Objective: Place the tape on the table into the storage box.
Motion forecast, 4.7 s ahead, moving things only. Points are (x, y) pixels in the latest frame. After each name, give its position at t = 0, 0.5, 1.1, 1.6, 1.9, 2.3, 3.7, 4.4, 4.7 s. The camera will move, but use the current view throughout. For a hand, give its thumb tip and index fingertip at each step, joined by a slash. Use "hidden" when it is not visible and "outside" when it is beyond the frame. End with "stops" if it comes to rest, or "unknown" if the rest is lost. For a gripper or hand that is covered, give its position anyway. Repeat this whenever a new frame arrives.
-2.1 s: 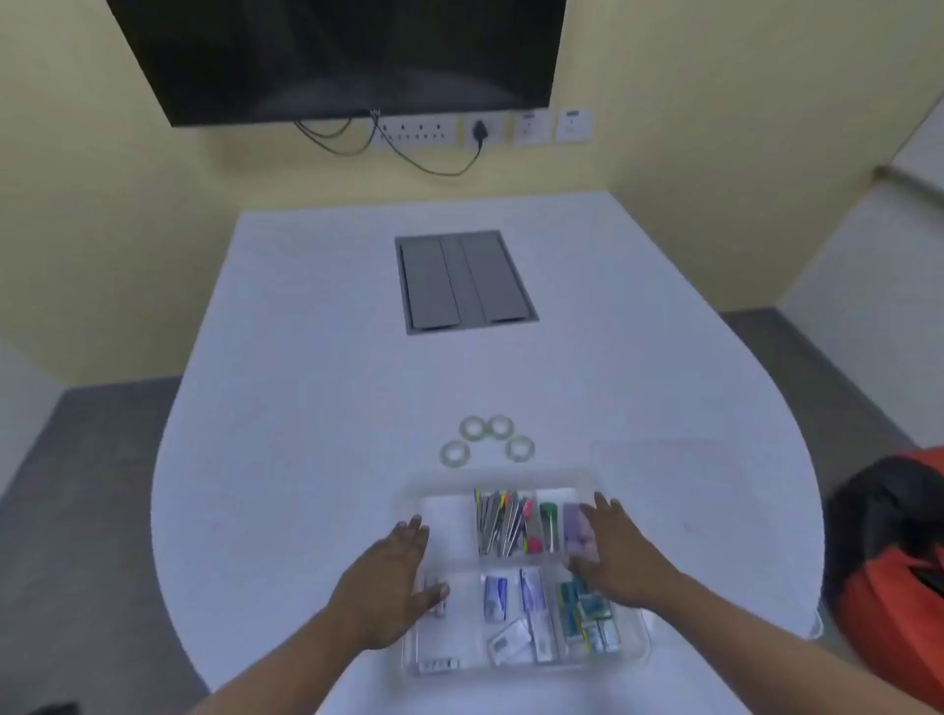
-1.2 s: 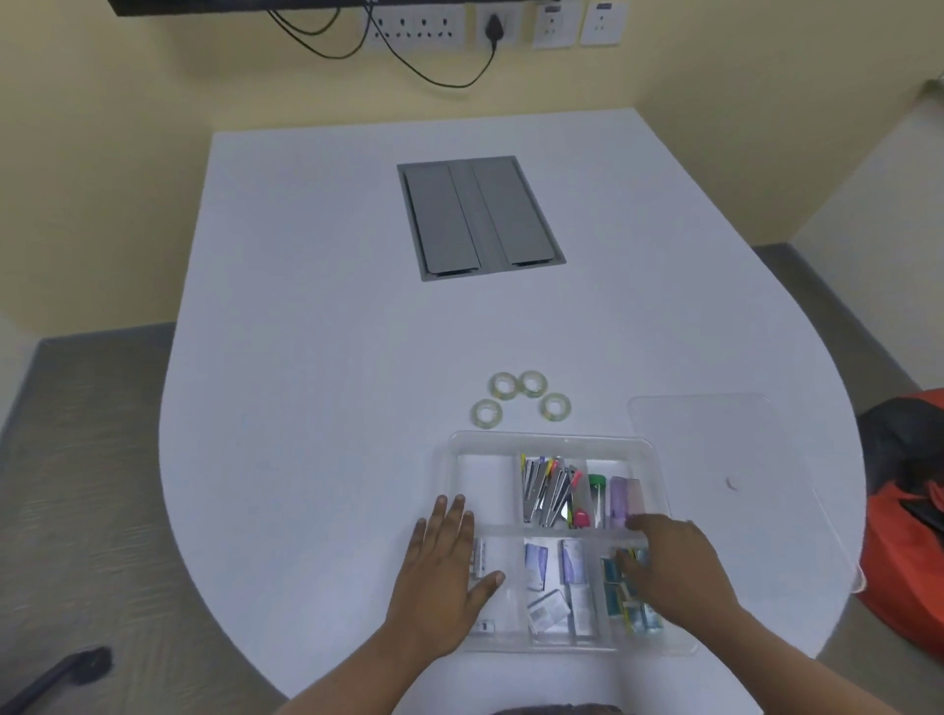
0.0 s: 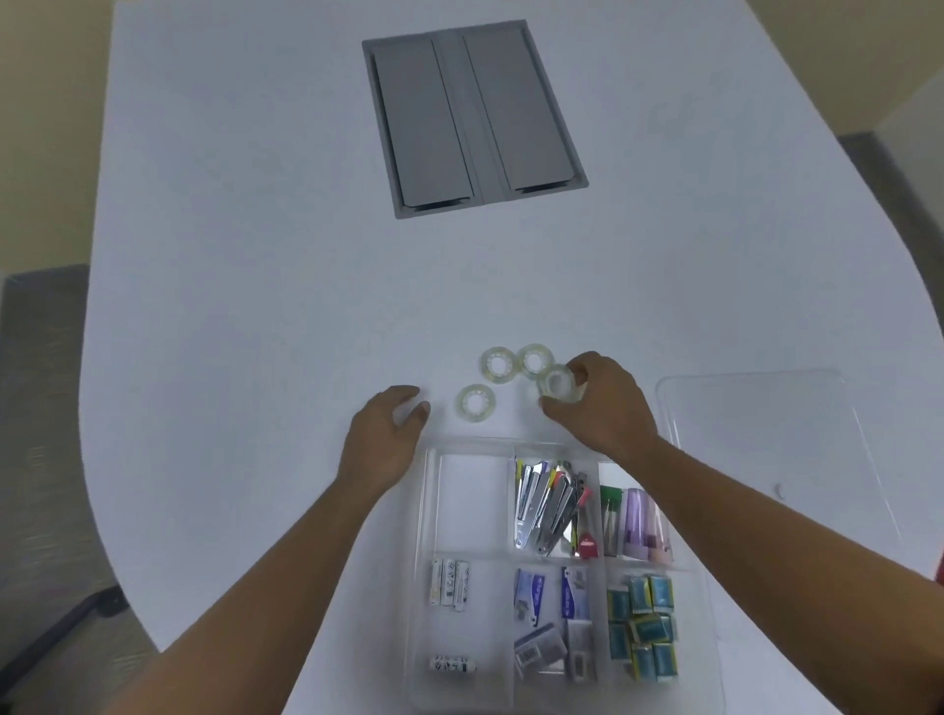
clear tape roll: (558, 383) (489, 491) (486, 522) (486, 530) stops
clear tape roll: (475, 402) (475, 402) (475, 402) (475, 402) (481, 395) (482, 387) (475, 501) stops
clear tape roll: (499, 364) (499, 364) (499, 364) (499, 364) (499, 364) (499, 364) (501, 364) (497, 370) (494, 407)
left hand: (424, 402)/(415, 387) (425, 480)/(391, 415) (426, 478)/(389, 416) (448, 402)/(432, 384) (497, 400)/(463, 378) (496, 405)/(474, 379) (518, 379)/(495, 340) (502, 384)/(493, 353) (513, 431)/(497, 384)
right hand: (542, 401)/(566, 377) (495, 524)/(488, 501) (505, 534)/(494, 530) (532, 475)/(551, 415) (539, 480)/(555, 420) stops

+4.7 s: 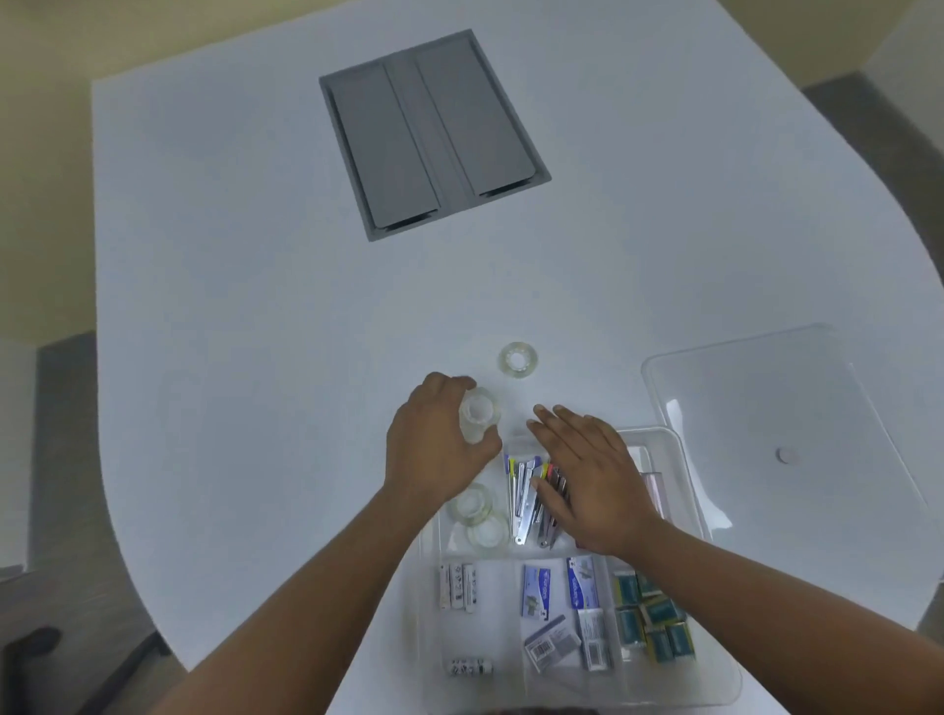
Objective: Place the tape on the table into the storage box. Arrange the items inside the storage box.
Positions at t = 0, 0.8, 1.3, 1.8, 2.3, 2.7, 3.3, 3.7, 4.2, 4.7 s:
clear tape roll: (478, 410) (455, 486) (451, 483) (451, 483) (451, 483) (451, 483) (451, 483) (451, 483) (451, 483) (449, 495)
clear tape roll: (518, 360) (518, 360) (517, 359) (517, 365) (483, 390) (471, 520) (447, 547) (447, 547) (447, 547) hidden
left hand: (494, 430)/(475, 387) (464, 495)/(451, 474) (404, 497)/(384, 454) (407, 501)/(380, 454) (412, 497)/(380, 452) (412, 496)/(381, 452) (406, 537)/(393, 503) (434, 591)/(439, 563) (425, 607)/(400, 561) (463, 556)/(454, 523)
right hand: (535, 471)/(535, 419) (533, 477)/(535, 428) (524, 385)/(533, 352) (524, 385)/(515, 344) (476, 414)/(472, 368) (475, 544)/(454, 505) (524, 573)/(520, 507) (561, 582)/(546, 523) (558, 622)/(538, 536) (554, 632)/(534, 545)

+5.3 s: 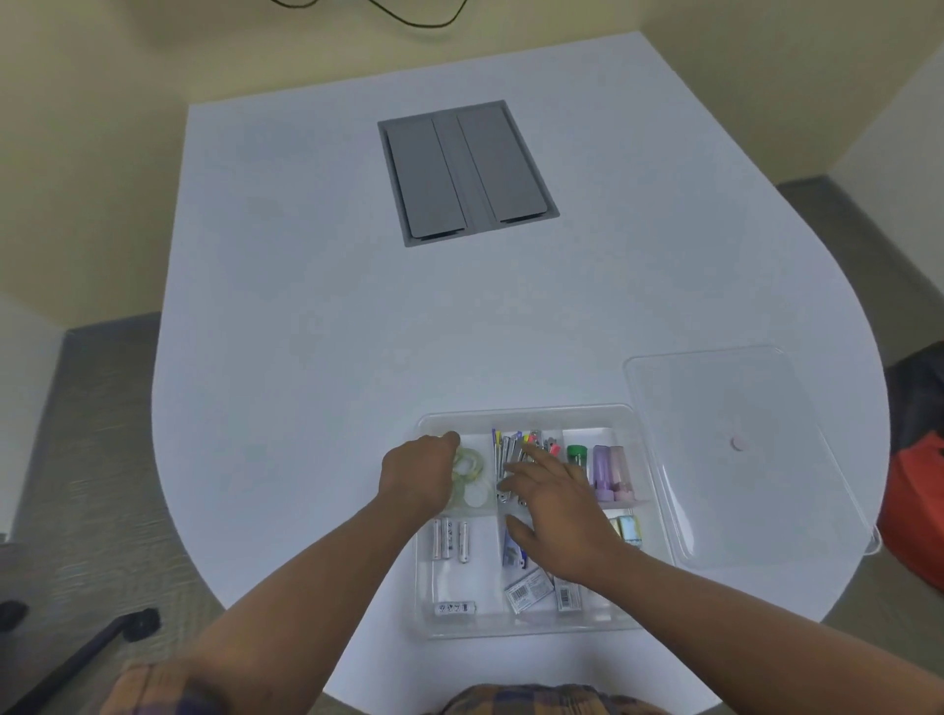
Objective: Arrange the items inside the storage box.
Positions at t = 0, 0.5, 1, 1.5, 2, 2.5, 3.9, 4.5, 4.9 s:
left hand: (434, 477)/(448, 449) (453, 471)/(444, 471) (417, 449)/(417, 444) (416, 507)/(393, 457) stops
right hand: (508, 516)/(497, 483) (482, 475)/(474, 455) (463, 485)/(472, 466) (454, 454)/(467, 446) (463, 451)/(466, 443) (489, 474)/(474, 472) (490, 478)/(477, 455) (466, 476)/(456, 444) (497, 471)/(487, 441)

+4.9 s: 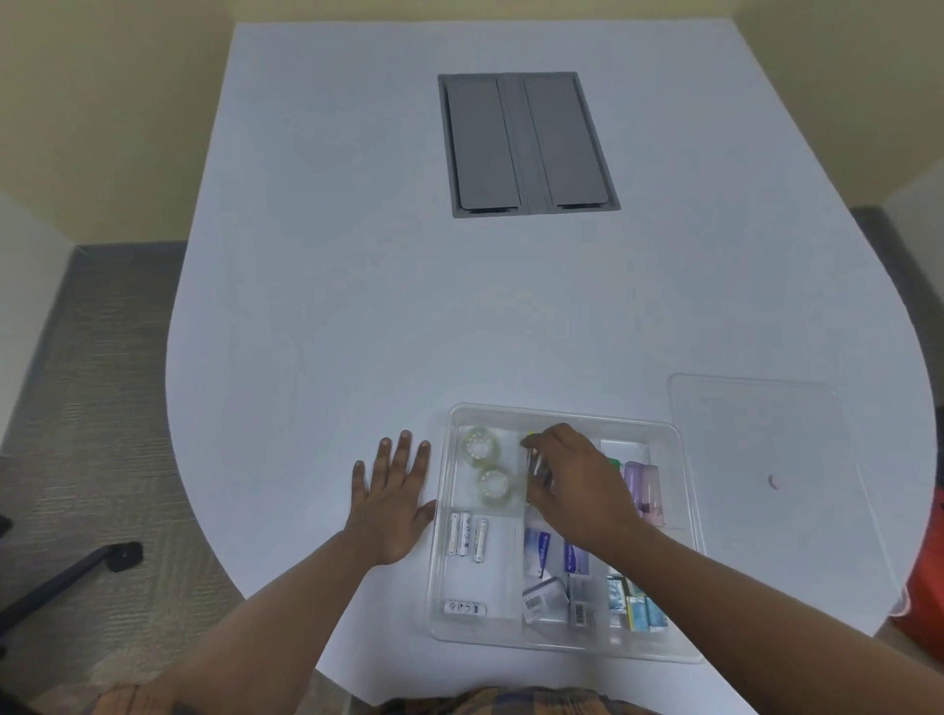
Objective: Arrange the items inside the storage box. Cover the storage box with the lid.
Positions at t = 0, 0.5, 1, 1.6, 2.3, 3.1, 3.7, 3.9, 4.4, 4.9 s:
clear plastic lid: (773, 481) (773, 481) (791, 477) (794, 378) (576, 517) (563, 520) (561, 483) (560, 477) (559, 467) (563, 461)
clear compartment storage box: (565, 526) (565, 526) (565, 526) (565, 526) (565, 526) (563, 533) (561, 494) (559, 488) (560, 478) (564, 472)
left hand: (433, 497)/(415, 440) (507, 516)/(501, 460) (587, 531)/(586, 465) (600, 418)/(570, 346) (438, 454)/(438, 442) (477, 486)/(439, 433) (509, 482)/(473, 415) (512, 484)/(474, 412) (486, 429)/(461, 373) (491, 429)/(455, 368)
right hand: (531, 476)/(523, 443) (727, 562)/(727, 540) (734, 588)/(732, 575) outside (730, 442)/(754, 393) (636, 479)/(673, 432) (614, 479)/(647, 431) (606, 480)/(645, 423) (618, 447)/(668, 393) (638, 441)/(681, 398)

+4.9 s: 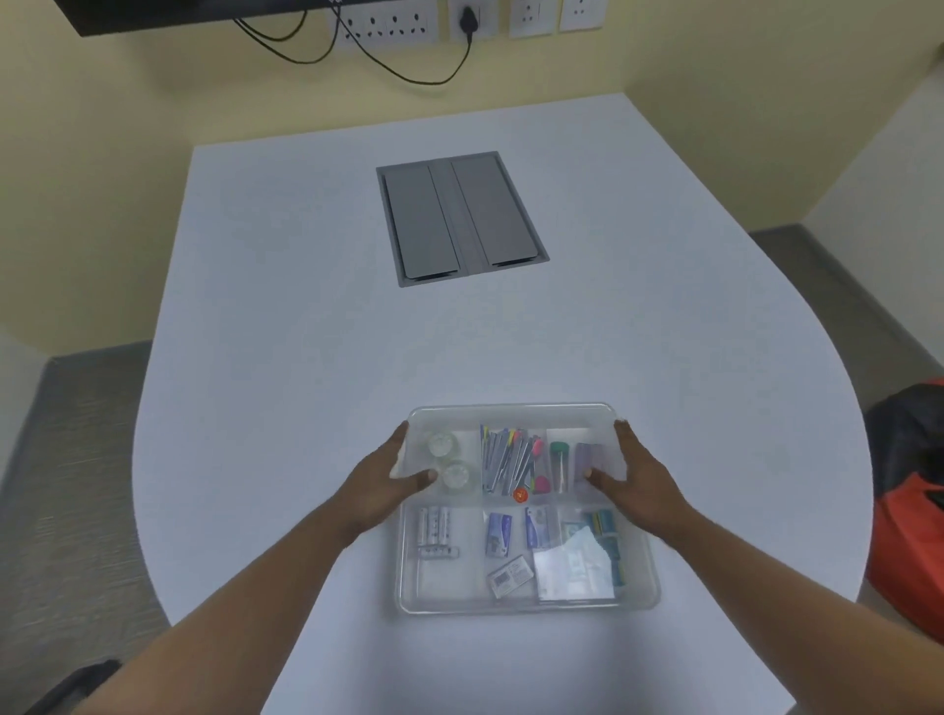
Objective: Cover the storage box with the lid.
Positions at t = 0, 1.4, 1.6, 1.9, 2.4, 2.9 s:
left hand: (441, 475)/(407, 423) (418, 404)/(407, 434) (420, 408)/(404, 435) (418, 405)/(410, 432) (470, 476)/(443, 429) (475, 514)/(443, 453)
right hand: (583, 467)/(618, 421) (607, 407)/(610, 440) (605, 408)/(610, 439) (608, 405)/(613, 437) (541, 494)/(567, 443) (547, 524)/(575, 467)

